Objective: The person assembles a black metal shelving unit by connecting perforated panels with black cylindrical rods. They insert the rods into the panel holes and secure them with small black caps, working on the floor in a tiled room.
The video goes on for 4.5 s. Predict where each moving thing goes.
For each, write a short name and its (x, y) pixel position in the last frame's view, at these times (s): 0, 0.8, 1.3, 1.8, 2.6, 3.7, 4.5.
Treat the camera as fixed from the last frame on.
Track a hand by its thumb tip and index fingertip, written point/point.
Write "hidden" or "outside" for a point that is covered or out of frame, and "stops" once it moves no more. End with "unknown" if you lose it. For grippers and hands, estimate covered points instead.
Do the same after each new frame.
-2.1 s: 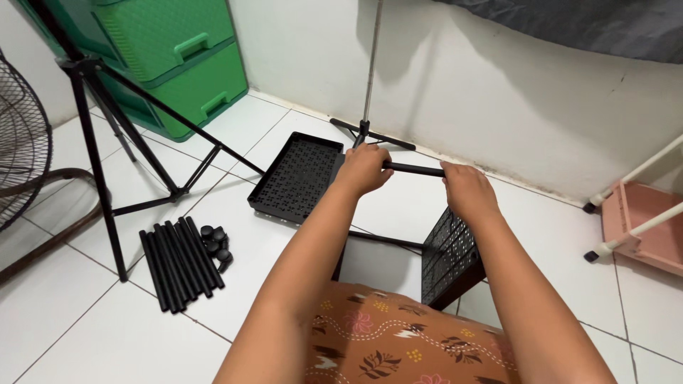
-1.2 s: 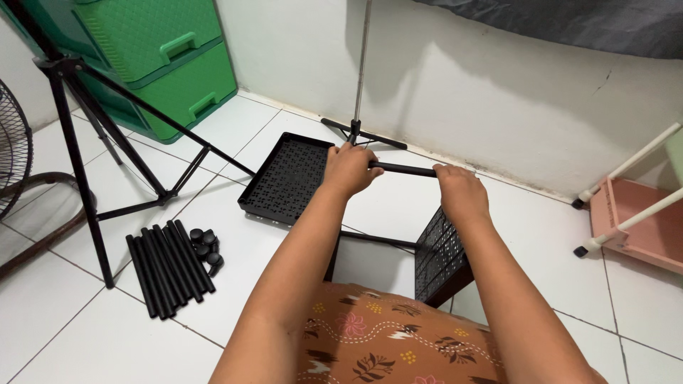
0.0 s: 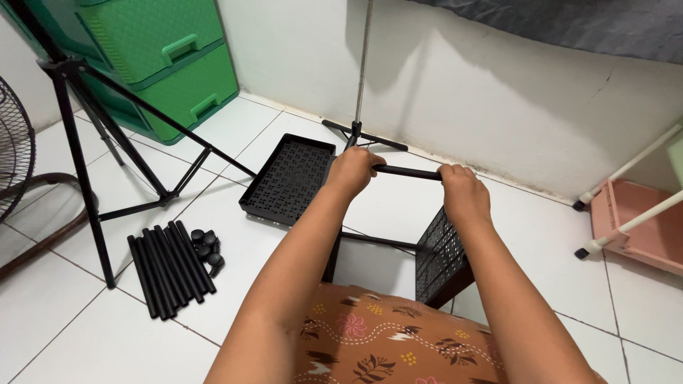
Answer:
left hand: (366, 166)/(382, 161) (370, 172)/(371, 165) (366, 169)/(371, 163) (365, 168)/(370, 164) (362, 171)/(371, 163) (350, 169)/(370, 157) (356, 166)/(360, 164)
right hand: (451, 182)/(444, 174) (448, 182)/(446, 174) (455, 181)/(454, 173) (455, 181)/(457, 175) stops

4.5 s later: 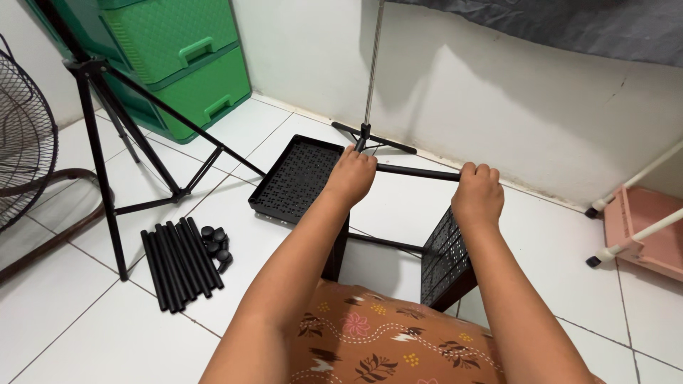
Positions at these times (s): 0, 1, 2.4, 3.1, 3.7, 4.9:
right hand: (470, 189)/(467, 178) (443, 182)/(441, 173) (456, 180)/(451, 173) (456, 185)/(461, 178) (456, 189)/(462, 180) (457, 182)/(459, 173)

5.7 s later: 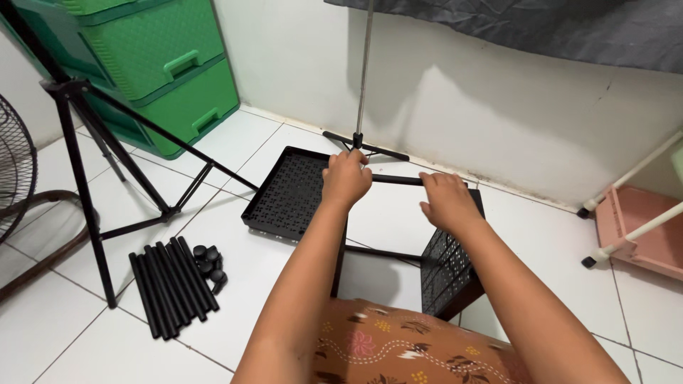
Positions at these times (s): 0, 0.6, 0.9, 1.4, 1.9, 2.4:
black cylindrical rod: (411, 180) (421, 178) (420, 179) (416, 165) (375, 140) (245, 175)
black perforated shelf panel: (340, 251) (350, 244) (349, 242) (348, 246) (338, 234) (338, 234)
left hand: (364, 170)/(365, 162) (360, 162)/(358, 156) (358, 165)/(358, 157) (361, 161)/(361, 159) (342, 148)/(350, 150) (242, 188)/(252, 189)
right hand: (423, 203)/(422, 173) (365, 181)/(363, 177) (368, 180)/(369, 179) (364, 189)/(369, 179) (364, 177)/(348, 166) (244, 229)/(225, 215)

